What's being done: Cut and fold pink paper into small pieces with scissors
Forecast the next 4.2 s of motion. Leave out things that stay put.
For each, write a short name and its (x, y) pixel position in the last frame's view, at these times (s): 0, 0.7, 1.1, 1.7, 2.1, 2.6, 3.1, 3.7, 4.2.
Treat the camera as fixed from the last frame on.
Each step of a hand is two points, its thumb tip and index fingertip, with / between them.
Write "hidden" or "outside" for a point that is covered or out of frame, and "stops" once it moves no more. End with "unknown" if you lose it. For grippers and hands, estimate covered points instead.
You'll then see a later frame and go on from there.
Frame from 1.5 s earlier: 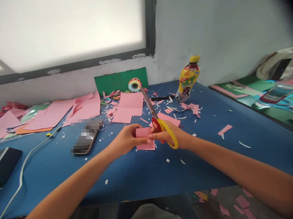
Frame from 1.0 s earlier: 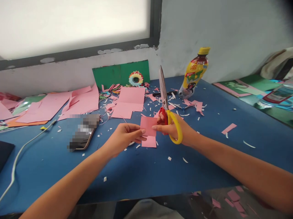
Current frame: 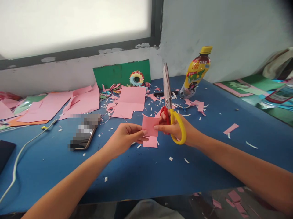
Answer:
scissors with red and yellow handles: (170, 111) (164, 121) (162, 122) (164, 121) (172, 121) (168, 114) (167, 116) stops
small pink paper square: (150, 127) (151, 126) (153, 128) (151, 140) (138, 126) (130, 119) (132, 122) stops
left hand: (149, 131)/(150, 134) (143, 133)/(142, 135) (148, 138)/(147, 143) (158, 137)/(157, 140) (140, 126)/(130, 137) (131, 119)/(124, 130) (134, 122)/(130, 131) (133, 123)/(132, 130) (134, 123)/(126, 133)
right hand: (154, 128)/(165, 120) (145, 137)/(157, 130) (151, 132)/(157, 131) (156, 141)/(160, 133) (163, 126)/(168, 120) (169, 122)/(176, 115) (166, 127)/(174, 117) stops

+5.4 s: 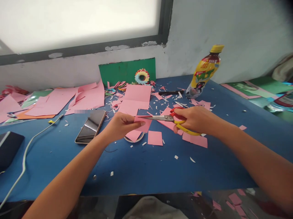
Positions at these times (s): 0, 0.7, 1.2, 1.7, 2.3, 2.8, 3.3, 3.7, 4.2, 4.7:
scissors with red and yellow handles: (171, 119) (171, 121) (173, 113) (175, 115) (171, 114) stops
small pink paper square: (142, 124) (144, 126) (142, 125) (133, 130) (134, 126) (136, 125) (135, 124) (137, 120) stops
small pink paper square: (133, 135) (133, 135) (133, 135) (133, 135) (134, 132) (134, 131) (129, 131) hidden hidden hidden
left hand: (143, 124)/(140, 130) (145, 125)/(137, 134) (143, 125)/(133, 132) (133, 131)/(130, 132) (136, 135)/(133, 119) (137, 121)/(137, 120) (134, 118)/(133, 114) (145, 135)/(148, 137) (150, 135)/(154, 135) (148, 133)/(155, 137)
right hand: (172, 124)/(177, 120) (173, 125)/(175, 122) (174, 117)/(175, 114) (175, 119)/(182, 115) (174, 117)/(176, 110) (154, 146)/(147, 132) (153, 131)/(151, 129) (155, 131)/(153, 131) (161, 137)/(157, 139) (163, 138)/(158, 143)

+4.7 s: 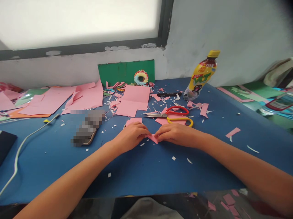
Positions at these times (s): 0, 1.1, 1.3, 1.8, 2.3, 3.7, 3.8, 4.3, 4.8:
scissors with red and yellow handles: (169, 116) (169, 116) (169, 116) (168, 116) (174, 103) (179, 110) (180, 111) (178, 112) (178, 112)
small pink paper square: (153, 138) (158, 128) (156, 125) (143, 123) (142, 124) (139, 123) (139, 124) (140, 125) (141, 125)
left hand: (147, 134)/(153, 138) (153, 126)/(153, 128) (159, 130)/(158, 129) (147, 121)/(149, 121) (149, 120)/(149, 121) (144, 122)/(146, 119) stops
right hand: (161, 139)/(156, 144) (156, 130)/(159, 133) (155, 130)/(152, 136) (173, 121)/(171, 113) (174, 110)/(176, 100) (178, 110)/(187, 105) (177, 111)/(188, 106) (175, 112)/(185, 106) (176, 112)/(185, 106)

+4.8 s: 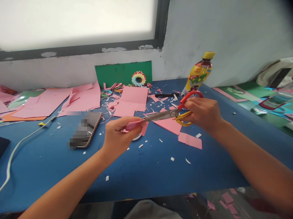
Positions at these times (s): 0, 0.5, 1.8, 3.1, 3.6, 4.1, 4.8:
left hand: (142, 125)/(144, 122) (141, 125)/(145, 121) (141, 125)/(146, 122) (142, 126)/(147, 123) (142, 127)/(148, 124) (142, 128)/(148, 125) (143, 128)/(147, 129)

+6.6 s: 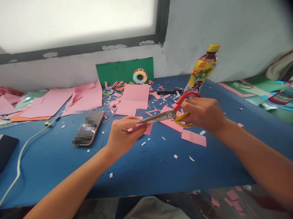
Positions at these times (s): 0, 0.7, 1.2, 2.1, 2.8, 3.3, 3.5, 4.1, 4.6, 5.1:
scissors with red and yellow handles: (173, 114) (172, 110) (171, 109) (176, 109) stops
small pink paper square: (145, 128) (143, 126) (145, 125) (153, 128) (152, 129) (152, 129) (152, 130) (154, 129) (155, 125) (154, 119)
left hand: (146, 125)/(148, 132) (148, 124)/(150, 123) (148, 119)/(152, 127) (149, 125)/(151, 126) (146, 131)/(149, 130) (145, 133)/(147, 131) (146, 133)/(146, 132) (141, 133)/(148, 129) (155, 126)/(152, 129) (157, 121)/(155, 125)
right hand: (175, 112)/(181, 110) (171, 113)/(180, 107) (171, 111)/(173, 109) (158, 125)/(153, 126) (158, 129)/(151, 128) (157, 131)/(150, 129) (157, 131)/(151, 131) (168, 128)/(164, 130) (162, 126)/(159, 127) (156, 122)/(152, 120)

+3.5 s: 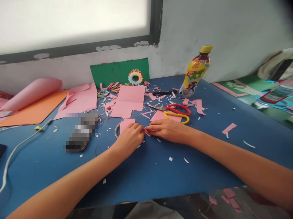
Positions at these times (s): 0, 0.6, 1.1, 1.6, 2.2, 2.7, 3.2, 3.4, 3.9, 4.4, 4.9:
small pink paper square: (147, 132) (149, 131) (150, 127) (149, 121) (149, 129) (152, 130) (149, 133) (151, 132) (151, 135) stops
left hand: (141, 136)/(142, 134) (136, 136)/(143, 132) (150, 129)/(147, 131) (152, 124)/(149, 127) (152, 128)/(148, 129) (155, 137)/(153, 127) (146, 131)/(148, 128) (143, 133)/(146, 133) (144, 136)/(151, 137) (143, 139)/(152, 139) (146, 142)/(152, 140)
right hand: (152, 134)/(146, 133) (163, 130)/(159, 133) (157, 128)/(154, 129) (151, 125)/(147, 123) (148, 131)/(145, 124) (149, 133)/(148, 120) (150, 134)/(144, 124) (152, 132)/(148, 127) (157, 132)/(152, 135) (157, 135)/(155, 138) (157, 136)/(154, 139)

